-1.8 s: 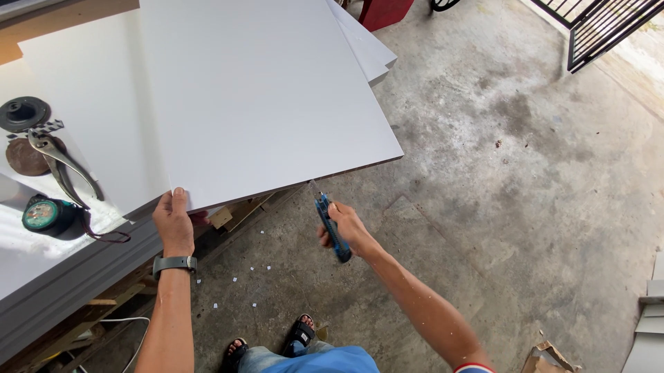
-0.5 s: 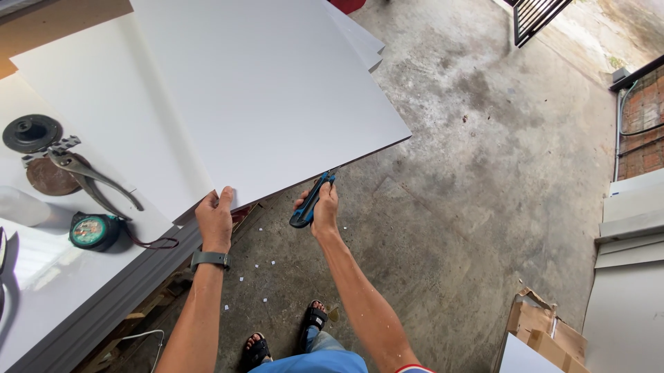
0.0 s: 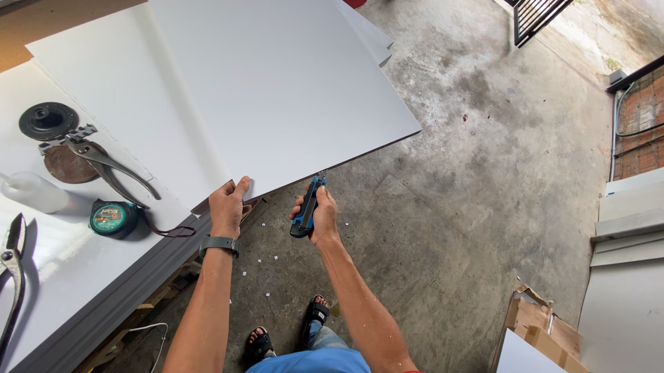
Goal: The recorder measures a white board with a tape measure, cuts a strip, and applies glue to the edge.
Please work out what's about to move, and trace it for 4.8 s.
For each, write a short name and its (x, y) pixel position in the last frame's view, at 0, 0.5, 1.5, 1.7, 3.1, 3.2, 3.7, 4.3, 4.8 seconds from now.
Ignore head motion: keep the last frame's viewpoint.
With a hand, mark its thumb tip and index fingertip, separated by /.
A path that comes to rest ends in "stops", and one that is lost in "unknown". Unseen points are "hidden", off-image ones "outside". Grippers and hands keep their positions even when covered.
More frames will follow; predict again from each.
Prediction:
blue and black utility knife: (308, 206) (275, 224) (256, 251) (246, 268) (150, 184) stops
long grey notched edge strip: hidden hidden outside outside (316, 275) (349, 244) (408, 174) (409, 163) (412, 158)
left hand: (246, 178)/(250, 187) (256, 177)/(257, 184) (261, 180)/(253, 200) (180, 204)/(187, 220) (174, 334)/(167, 319) (199, 300)/(196, 280) (248, 239)/(239, 232) (241, 235)/(227, 236) (318, 197)/(294, 173)
right hand: (323, 188)/(306, 188) (292, 203)/(275, 203) (269, 229)/(258, 228) (257, 241)/(246, 238) (376, 202)/(389, 189) (398, 188)/(406, 177) (412, 151)/(418, 143) (410, 150)/(417, 140) (414, 148)/(418, 137)

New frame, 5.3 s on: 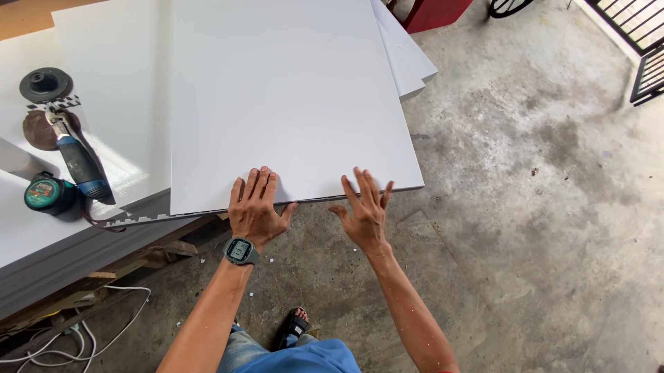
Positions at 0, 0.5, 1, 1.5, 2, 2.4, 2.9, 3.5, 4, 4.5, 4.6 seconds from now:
long grey notched edge strip: (259, 208) (251, 202) (250, 196) (253, 201) (256, 199) (252, 203) (253, 214) (265, 203) (261, 204) (281, 202) (282, 202)
left hand: (293, 204)/(271, 173) (311, 202)/(283, 170) (310, 197)/(284, 169) (315, 198)/(285, 174) (315, 198)/(288, 172) (306, 204)/(291, 163) (305, 204)/(295, 169) (217, 215)/(208, 173) (184, 218)/(203, 176) (166, 212)/(183, 211) (176, 206)/(181, 214)
right hand: (332, 204)/(347, 176) (315, 201)/(337, 178) (315, 195)/(338, 175) (319, 196)/(337, 179) (324, 192)/(337, 177) (392, 234)/(381, 224) (362, 195)/(360, 175) (338, 212)/(339, 204) (390, 204)/(432, 195) (405, 184)/(428, 179) (405, 184)/(424, 177)

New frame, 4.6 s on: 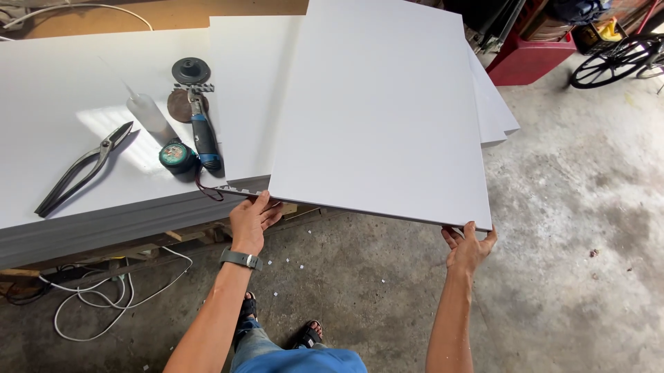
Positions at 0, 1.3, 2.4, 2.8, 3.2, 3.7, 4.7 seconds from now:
long grey notched edge strip: (353, 210) (387, 208) (389, 210) (386, 210) (360, 212) (291, 179) (291, 179)
white plastic glue bottle: (145, 111) (145, 111) (145, 111) (145, 111) (145, 111) (145, 111) (297, 252)
left hand: (265, 192)/(267, 200) (262, 193)/(260, 194) (306, 194)/(305, 198) (305, 197)/(304, 199) (305, 200)/(307, 202) (139, 147)/(114, 139) (298, 267)/(301, 230)
right hand: (471, 222)/(490, 221) (473, 224)/(489, 221) (455, 220)/(452, 218) (454, 219)/(451, 218) (458, 222)/(455, 220) (454, 261)/(445, 257) (288, 273)/(317, 242)

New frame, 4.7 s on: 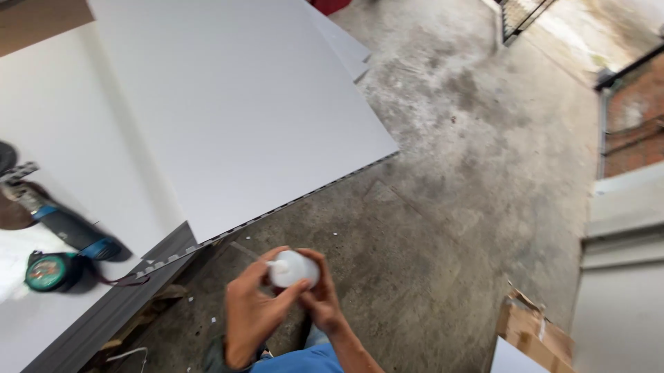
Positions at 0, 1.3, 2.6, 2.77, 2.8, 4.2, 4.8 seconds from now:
long grey notched edge strip: (265, 216) (265, 216) (250, 223) (251, 223) (251, 223) (253, 220) (255, 218)
white plastic glue bottle: (294, 270) (310, 230) (300, 233) (301, 233) (301, 233) (316, 229) (323, 227)
left hand: (305, 282)/(286, 249) (234, 261)/(215, 224) (228, 255)/(220, 220) stops
right hand: (299, 293)/(300, 250) (318, 228)/(318, 220) (311, 229)/(316, 220) (312, 229)/(316, 219) (313, 229)/(316, 219) (327, 226)/(331, 217) (334, 223)/(339, 214)

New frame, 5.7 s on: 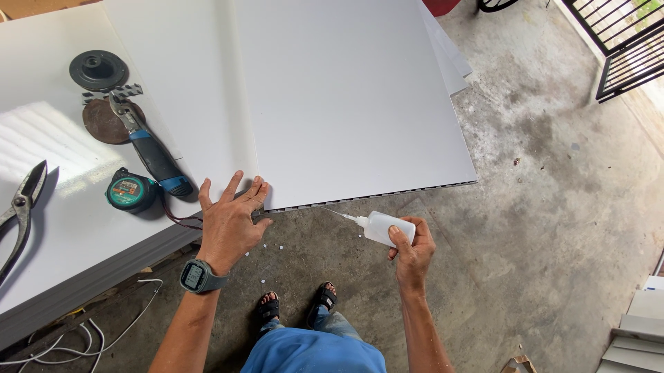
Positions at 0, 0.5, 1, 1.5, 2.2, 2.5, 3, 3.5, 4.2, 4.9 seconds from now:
white plastic glue bottle: (389, 230) (402, 229) (401, 230) (410, 230) (421, 230) (425, 230) (428, 230) (440, 230) (444, 227) (453, 227)
right hand: (395, 230)/(399, 224) (408, 229)/(411, 223) (407, 229)/(411, 224) (418, 229)/(422, 223) (430, 228)/(432, 224) (433, 228)/(435, 225) (435, 226)/(438, 224) (448, 226)/(450, 225) (452, 224)/(454, 223) (461, 225)/(463, 223)

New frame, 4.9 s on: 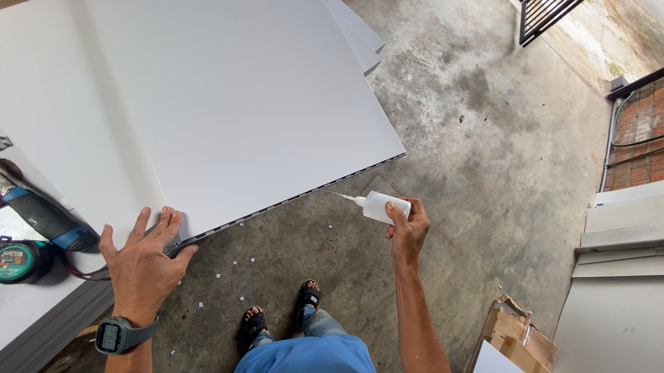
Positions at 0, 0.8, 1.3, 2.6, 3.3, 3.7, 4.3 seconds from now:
white plastic glue bottle: (386, 208) (394, 206) (397, 205) (407, 203) (414, 199) (413, 199) (420, 197)
left hand: (195, 252)/(179, 221) (193, 254)/(177, 225) (192, 254)/(176, 225) (188, 256)/(174, 226) (183, 256)/(167, 227) (179, 258)/(160, 233) (177, 261)/(159, 235)
right hand: (391, 204)/(395, 201) (400, 201)/(402, 200) (403, 200)/(406, 200) (414, 198)/(416, 199) (422, 193)/(424, 195) (419, 193)/(421, 195) (429, 192)/(429, 195)

